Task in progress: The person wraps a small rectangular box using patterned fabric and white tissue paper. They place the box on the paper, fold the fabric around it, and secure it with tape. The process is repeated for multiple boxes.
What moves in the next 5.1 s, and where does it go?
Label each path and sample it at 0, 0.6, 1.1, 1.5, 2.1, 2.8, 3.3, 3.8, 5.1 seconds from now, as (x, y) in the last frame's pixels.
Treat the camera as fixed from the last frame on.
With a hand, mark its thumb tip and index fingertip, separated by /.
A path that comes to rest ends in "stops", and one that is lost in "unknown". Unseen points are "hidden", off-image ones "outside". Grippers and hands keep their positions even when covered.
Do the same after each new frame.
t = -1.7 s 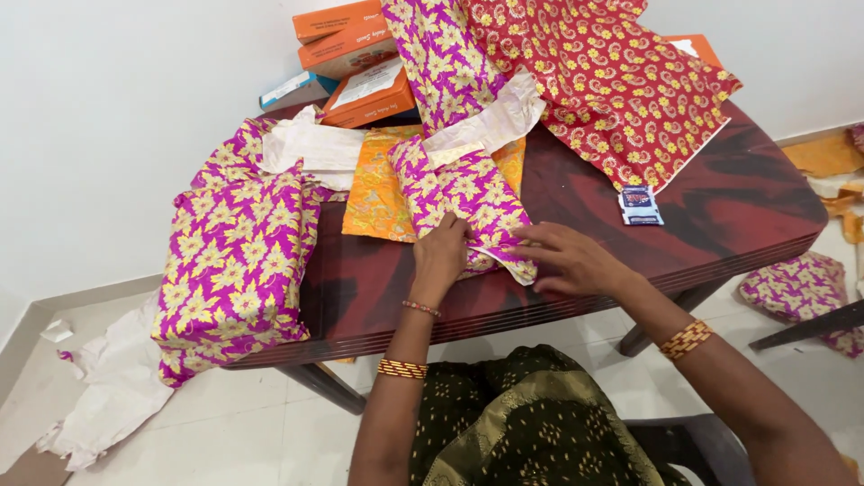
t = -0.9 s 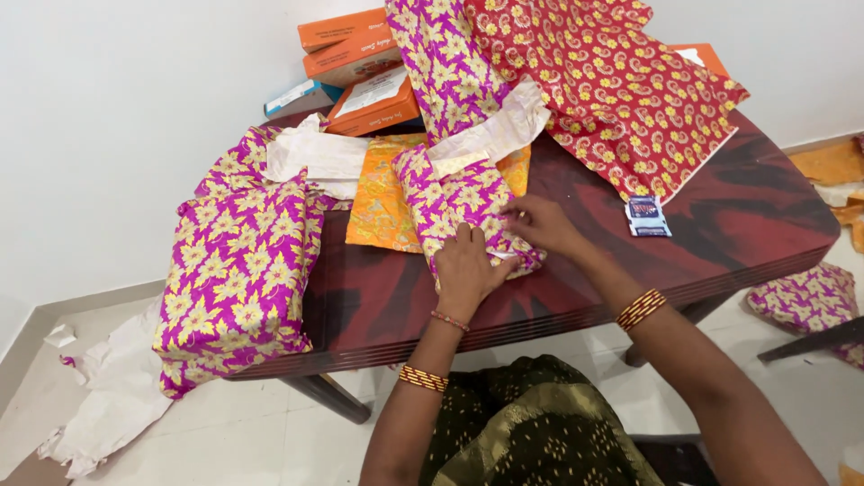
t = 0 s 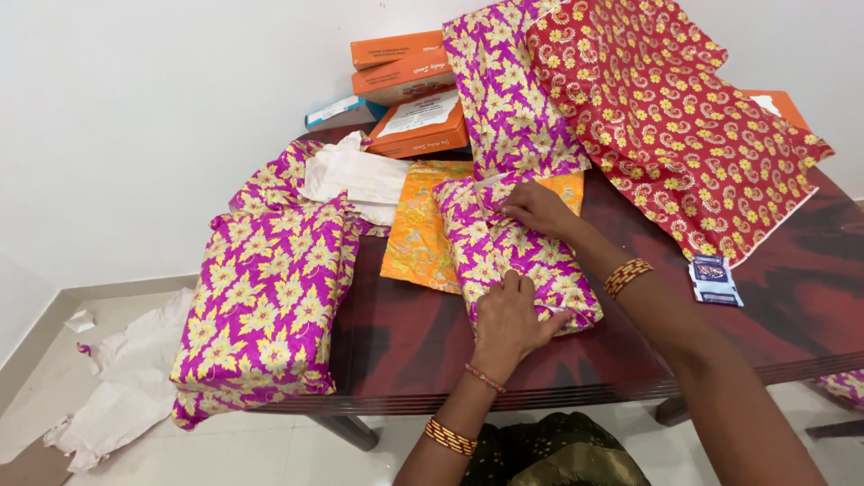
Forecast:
box wrapped in purple floral paper: (517, 254) (512, 263) (513, 264) (521, 281) (505, 211) (496, 168) (401, 189) (252, 235) (258, 267)
left hand: (572, 316)/(524, 294) (566, 314)/(545, 287) (569, 365)/(566, 320) (547, 391)/(556, 331) (530, 248)/(536, 189) (484, 120)/(479, 92) (300, 168)/(321, 164) (140, 299)/(170, 268) (263, 379)/(271, 410)
right hand: (502, 214)/(501, 207) (489, 215)/(471, 200) (485, 215)/(468, 199) (491, 228)/(478, 207) (516, 185)/(506, 183) (541, 234)/(549, 194) (508, 173)/(477, 163) (311, 140)/(314, 158) (308, 136)/(306, 143)

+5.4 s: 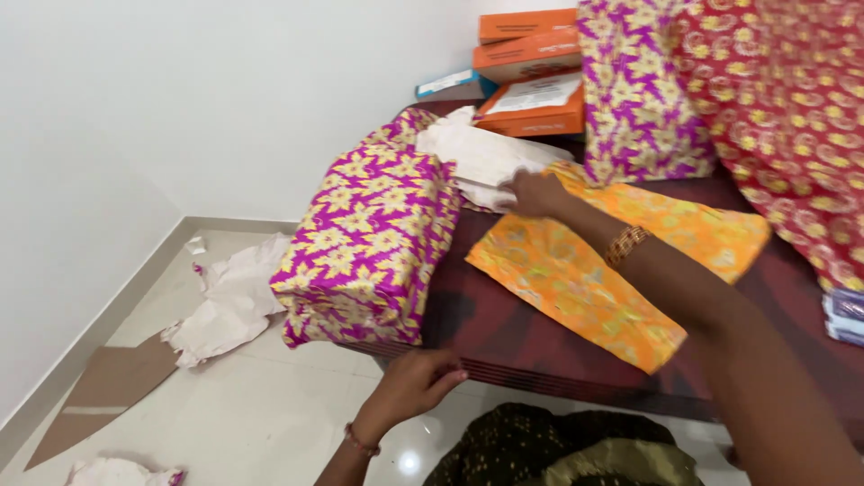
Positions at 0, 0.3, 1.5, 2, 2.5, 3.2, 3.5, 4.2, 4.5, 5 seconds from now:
orange-yellow wrapping sheet: (614, 263) (669, 279) (711, 269) (848, 226) stops
red paisley wrapping sheet with white back: (783, 115) (783, 115) outside (754, 176) (631, 238) (631, 311) (655, 299) (636, 289) (631, 278) (629, 281)
left hand: (463, 375)/(455, 373) (538, 354)/(528, 347) (600, 305)/(587, 297) (558, 254)/(557, 231) (513, 276)/(527, 266) (476, 285)/(485, 270) (508, 275)/(514, 255) (613, 310)/(586, 264) (607, 324)/(593, 276) (605, 291)/(592, 251)
right hand: (498, 208)/(501, 191) (579, 282)/(566, 249) outside outside (642, 360)/(659, 325) (714, 366)/(699, 325) (735, 319)/(732, 315) (715, 334)/(757, 326) (738, 333)/(776, 335) (662, 240)/(662, 213)

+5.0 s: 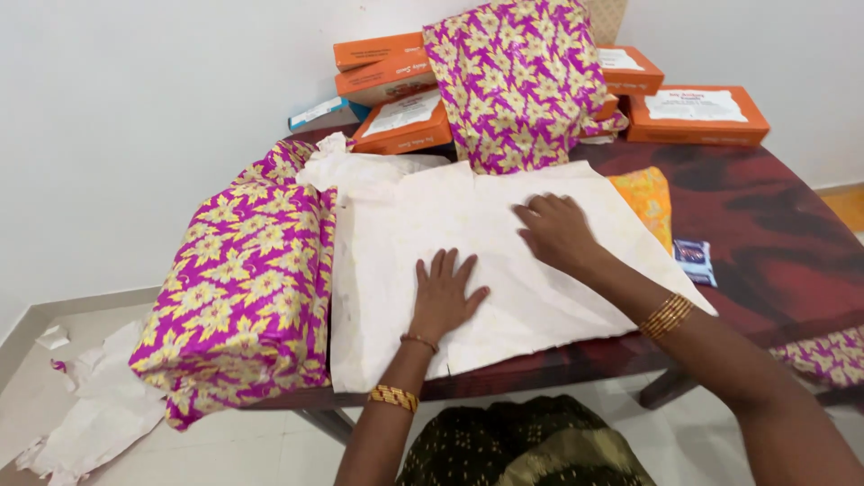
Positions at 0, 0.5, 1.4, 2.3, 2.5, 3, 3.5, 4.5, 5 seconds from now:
orange sweet box with cream patterned lid: (404, 121) (388, 119) (502, 238) (514, 253) stops
small blue and white packet: (694, 262) (694, 262) (694, 262) (694, 262) (694, 262) (701, 247) (729, 229) (463, 238) (464, 244)
left hand: (486, 290)/(470, 256) (481, 290)/(463, 254) (446, 253)/(443, 247) (466, 266)/(455, 262) (464, 262)/(455, 263) (453, 254)/(451, 264) (456, 254)/(452, 264) (455, 257)/(451, 246) (462, 262)/(453, 258)
right hand: (522, 235)/(516, 211) (431, 133)/(417, 116) (572, 276)/(571, 272) (564, 296)/(577, 267) (573, 286)/(577, 268) (687, 253)/(726, 232) (723, 232)/(735, 222) (474, 255)/(468, 232) (466, 258)/(465, 249)

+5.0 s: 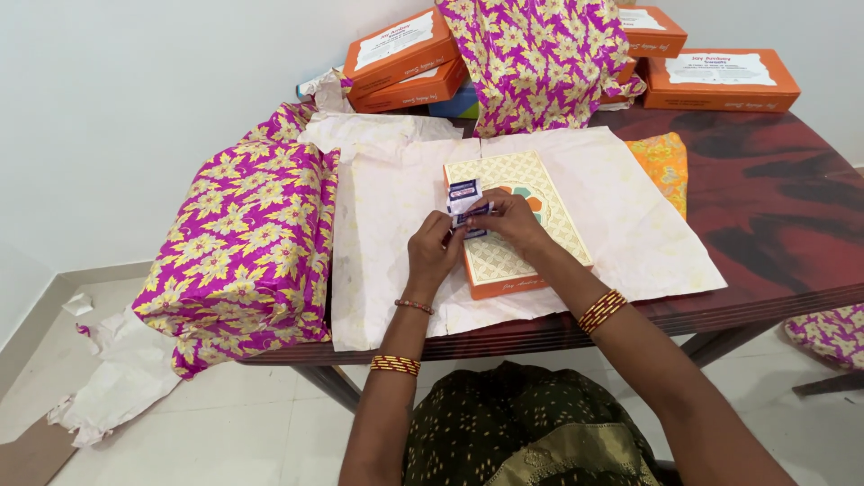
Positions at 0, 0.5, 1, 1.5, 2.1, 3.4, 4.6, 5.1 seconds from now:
orange sweet box with cream patterned lid: (516, 223) (516, 223) (516, 223) (516, 223) (516, 223) (514, 221) (496, 231) (496, 231)
small blue and white packet: (467, 208) (478, 229) (478, 232) (415, 201) (425, 205) (447, 213) (547, 195) (728, 224)
left hand: (465, 227)/(456, 223) (465, 226)/(461, 229) (465, 225)/(460, 231) (403, 209)/(418, 214) (406, 210)/(422, 212) (425, 211)/(432, 221) (459, 222)/(451, 212) (470, 226)/(457, 216)
right hand: (470, 224)/(469, 216) (468, 224)/(466, 215) (472, 219)/(470, 209) (482, 206)/(476, 196) (510, 241)/(469, 242) (577, 222)/(562, 200) (541, 206)/(574, 156) (713, 225)/(751, 203)

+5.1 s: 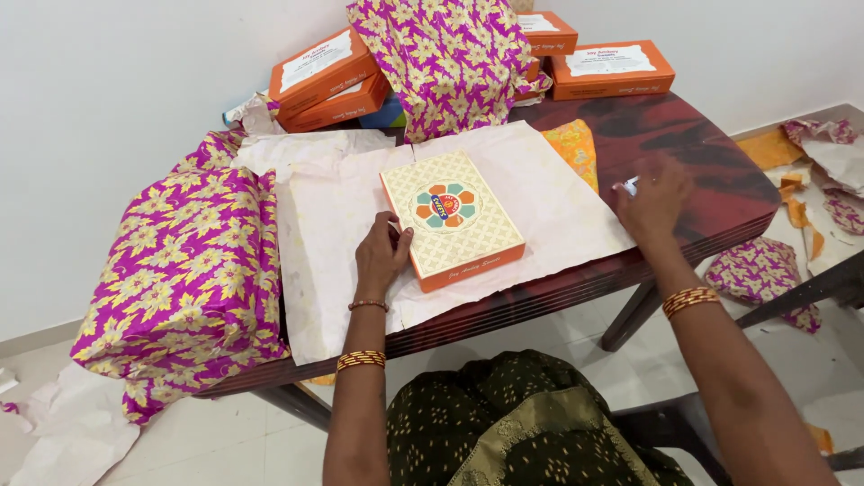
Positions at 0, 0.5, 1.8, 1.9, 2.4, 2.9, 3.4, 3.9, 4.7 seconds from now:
red paisley wrapping sheet with white back: (452, 236) (444, 231) (461, 224) (448, 223) (431, 215) (434, 221) (433, 216) (432, 214) (443, 203)
left hand: (410, 229)/(395, 221) (408, 226)/(395, 220) (412, 230)/(393, 222) (412, 231)/(392, 221) (401, 231)/(393, 228) (386, 251)/(382, 249) (340, 298)/(286, 292) (336, 227)/(330, 219) (455, 230)/(460, 222)
right hand: (618, 190)/(643, 166) (575, 192)/(603, 161) (432, 162)/(443, 143) (417, 173)/(424, 147) (397, 224)/(394, 196) (407, 251)/(404, 220) (406, 250)/(403, 219) (407, 252)/(405, 220) (435, 268)/(430, 254)

